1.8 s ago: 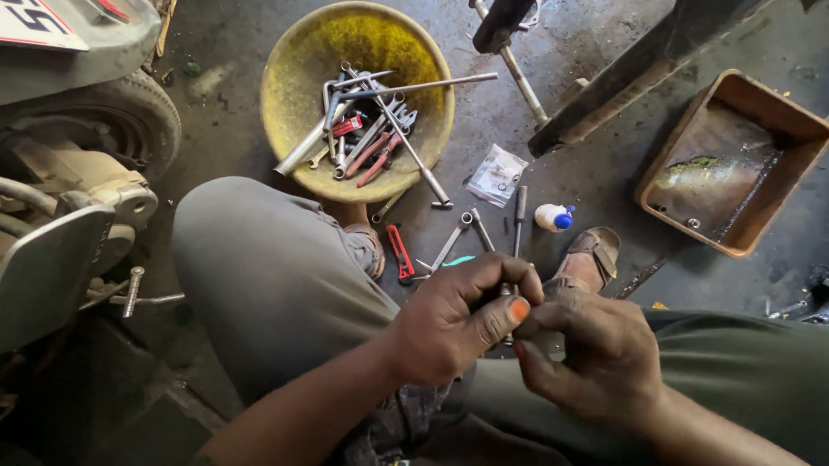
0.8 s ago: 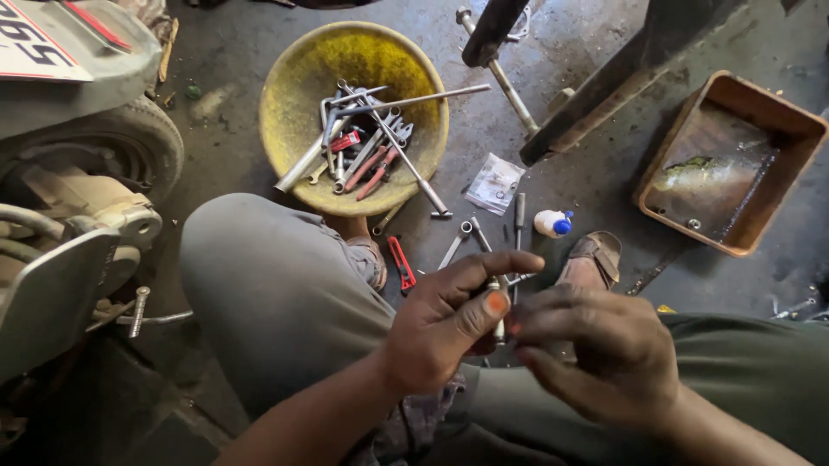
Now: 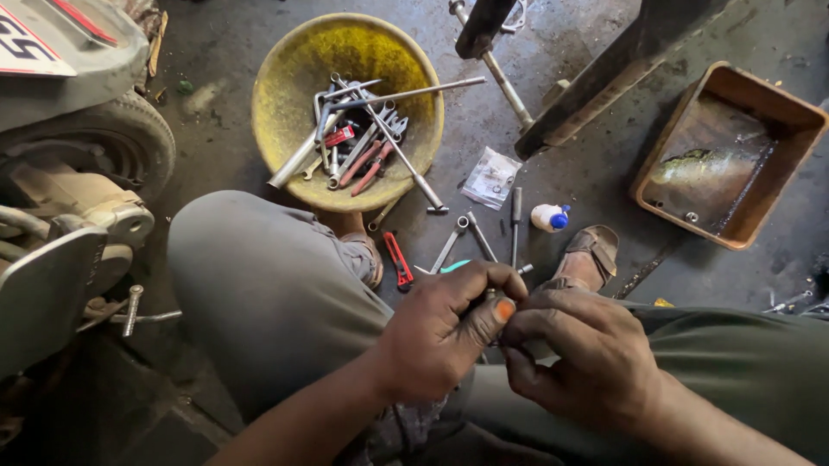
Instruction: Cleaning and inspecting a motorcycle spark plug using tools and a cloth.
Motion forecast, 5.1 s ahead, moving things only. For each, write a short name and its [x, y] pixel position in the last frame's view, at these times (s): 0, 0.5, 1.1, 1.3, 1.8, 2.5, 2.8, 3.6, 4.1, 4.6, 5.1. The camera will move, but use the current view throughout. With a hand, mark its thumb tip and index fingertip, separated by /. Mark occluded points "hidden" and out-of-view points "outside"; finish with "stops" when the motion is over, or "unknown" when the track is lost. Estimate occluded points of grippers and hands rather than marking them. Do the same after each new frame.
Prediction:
small ribbed metal spark plug: [492, 317] [501, 320] [504, 319] [496, 317] [496, 332] [493, 334] [491, 341] [495, 334] [498, 329] [503, 329] [507, 336]
left hand: [510, 305]/[518, 293] [511, 309]/[530, 282] [507, 306]/[531, 278] [493, 336]/[529, 278] [479, 360]/[532, 289] [476, 367]/[534, 303] [472, 371]/[533, 308] [485, 366]/[519, 309] [485, 350]/[528, 302] [487, 346]/[531, 295] [497, 350]/[541, 300]
right hand: [512, 343]/[514, 328] [518, 343]/[520, 327] [514, 339]/[517, 321] [514, 346]/[515, 326] [517, 360]/[519, 340] [510, 365]/[510, 343] [510, 370]/[508, 354] [505, 382]/[519, 359] [520, 362]/[517, 345] [525, 354]/[529, 339] [526, 363]/[531, 346]

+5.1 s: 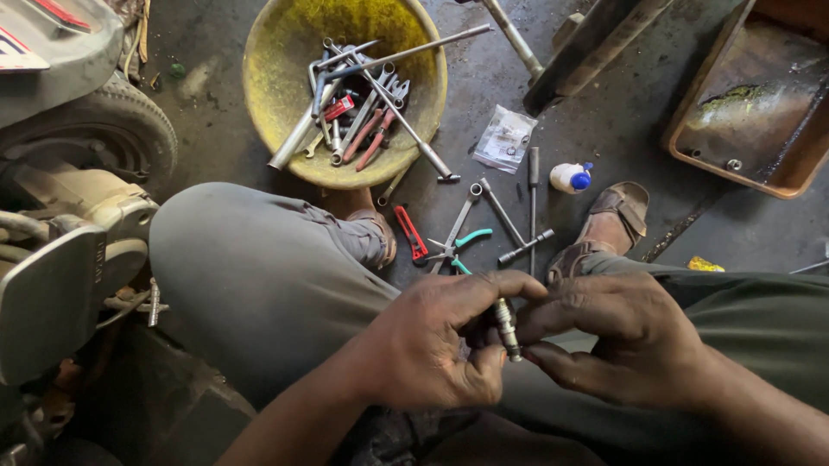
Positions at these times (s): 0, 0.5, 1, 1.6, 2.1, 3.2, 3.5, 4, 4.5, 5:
small ribbed metal spark plug: [506, 329] [505, 330] [507, 331] [503, 332] [501, 321] [522, 294] [517, 295] stops
left hand: [496, 345]/[540, 289] [495, 348]/[536, 289] [493, 349]/[542, 289] [489, 349]/[541, 291] [490, 339]/[535, 280] [518, 320]/[515, 290] [516, 324]/[503, 277] [525, 327]/[504, 280] [524, 324]/[500, 289] [523, 328]/[501, 294]
right hand: [530, 354]/[533, 337] [526, 345]/[531, 332] [533, 360]/[534, 338] [528, 361]/[530, 343] [525, 345]/[528, 328] [545, 302]/[547, 281] [543, 300]/[547, 281] [538, 304]/[545, 285] [536, 308]/[546, 291] [528, 312]/[545, 291]

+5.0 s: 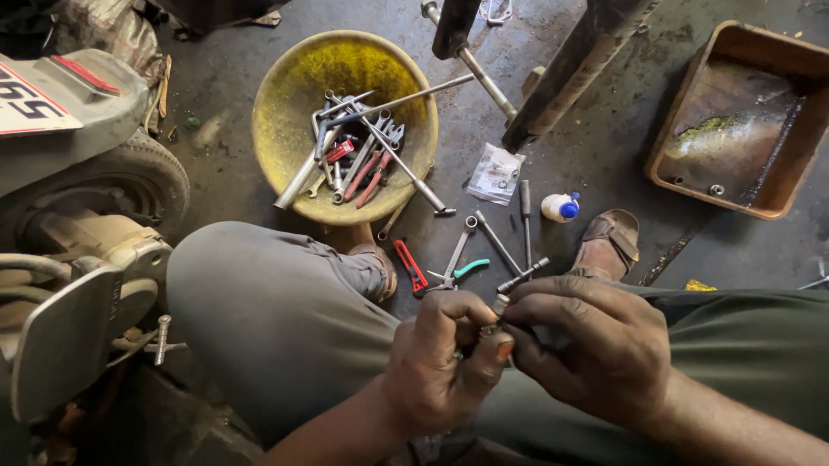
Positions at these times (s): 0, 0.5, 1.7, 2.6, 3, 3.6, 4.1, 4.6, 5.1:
small ribbed metal spark plug: [495, 316] [495, 312] [493, 311] [432, 292] [385, 285] [293, 377] [300, 408] [306, 407] [312, 409]
red utility knife: [409, 267] [409, 267] [409, 267] [409, 267] [409, 267] [409, 267] [423, 261] [432, 257] [439, 254]
left hand: [504, 343]/[482, 312] [502, 334]/[488, 299] [491, 310]/[476, 314] [408, 267]/[432, 276] [362, 277]/[399, 261] [291, 402]/[300, 350] [293, 445]/[304, 369] [304, 435]/[316, 375] [308, 433]/[312, 379]
right hand: [508, 328]/[518, 306] [508, 314]/[519, 295] [513, 322]/[501, 308] [487, 349]/[487, 324] [500, 322]/[492, 294] [441, 453]/[405, 428] [464, 413]/[439, 378] [490, 278]/[494, 264] [441, 255]/[444, 252]

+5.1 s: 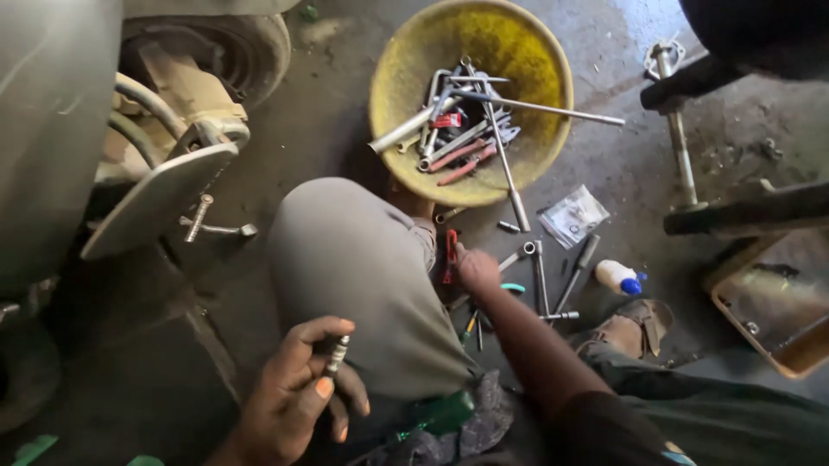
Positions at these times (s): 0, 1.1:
small ribbed metal spark plug: [337, 355] outside
red utility knife: [451, 255] outside
left hand: [327, 377]/[344, 325] outside/[507, 424]
right hand: [457, 259]/[460, 257] outside

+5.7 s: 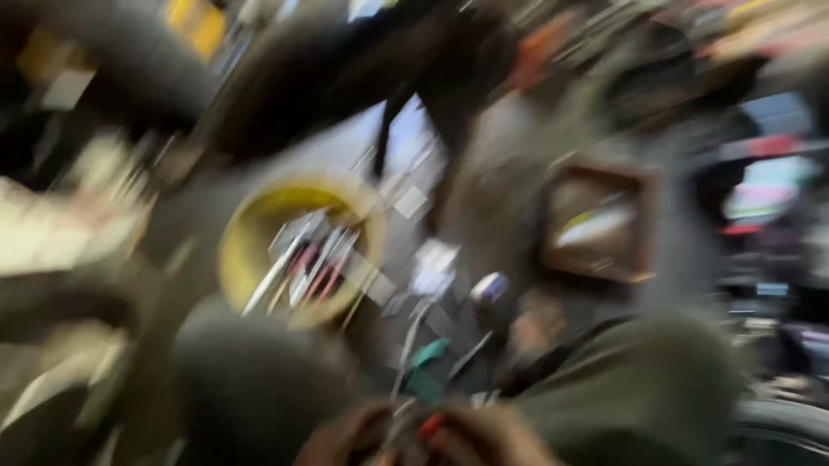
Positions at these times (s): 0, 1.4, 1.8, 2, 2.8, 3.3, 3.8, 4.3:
small ribbed metal spark plug: hidden outside [336, 464] [337, 460] outside outside outside [333, 463]
red utility knife: hidden outside outside outside outside outside outside [411, 400]

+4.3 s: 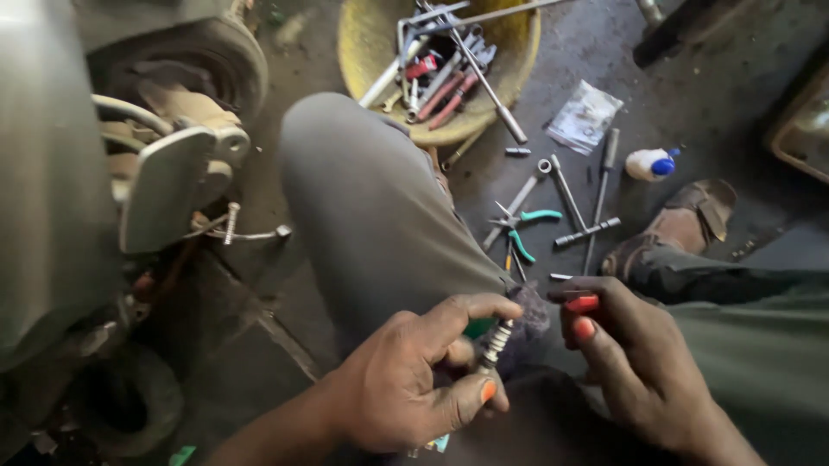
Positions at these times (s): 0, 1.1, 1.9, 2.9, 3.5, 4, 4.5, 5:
small ribbed metal spark plug: [497, 342] [490, 325] [495, 348] [522, 336] [483, 379] [494, 343] [502, 312] [513, 340]
red utility knife: [582, 304] [529, 356] [534, 393] [529, 352] [524, 370] [562, 361] [602, 353] [569, 395]
left hand: [481, 387]/[512, 306] [486, 335]/[503, 302] [497, 356]/[510, 324] [507, 359]/[518, 324] [491, 405]/[503, 360] [556, 336]/[555, 316] [498, 322]/[484, 311] [502, 358]/[490, 333]
right hand: [576, 330]/[562, 313] [530, 367]/[508, 326] [525, 376]/[490, 356] [522, 362]/[498, 360] [520, 384]/[524, 367] [546, 339]/[543, 342] [541, 361]/[547, 341] [508, 384]/[538, 341]

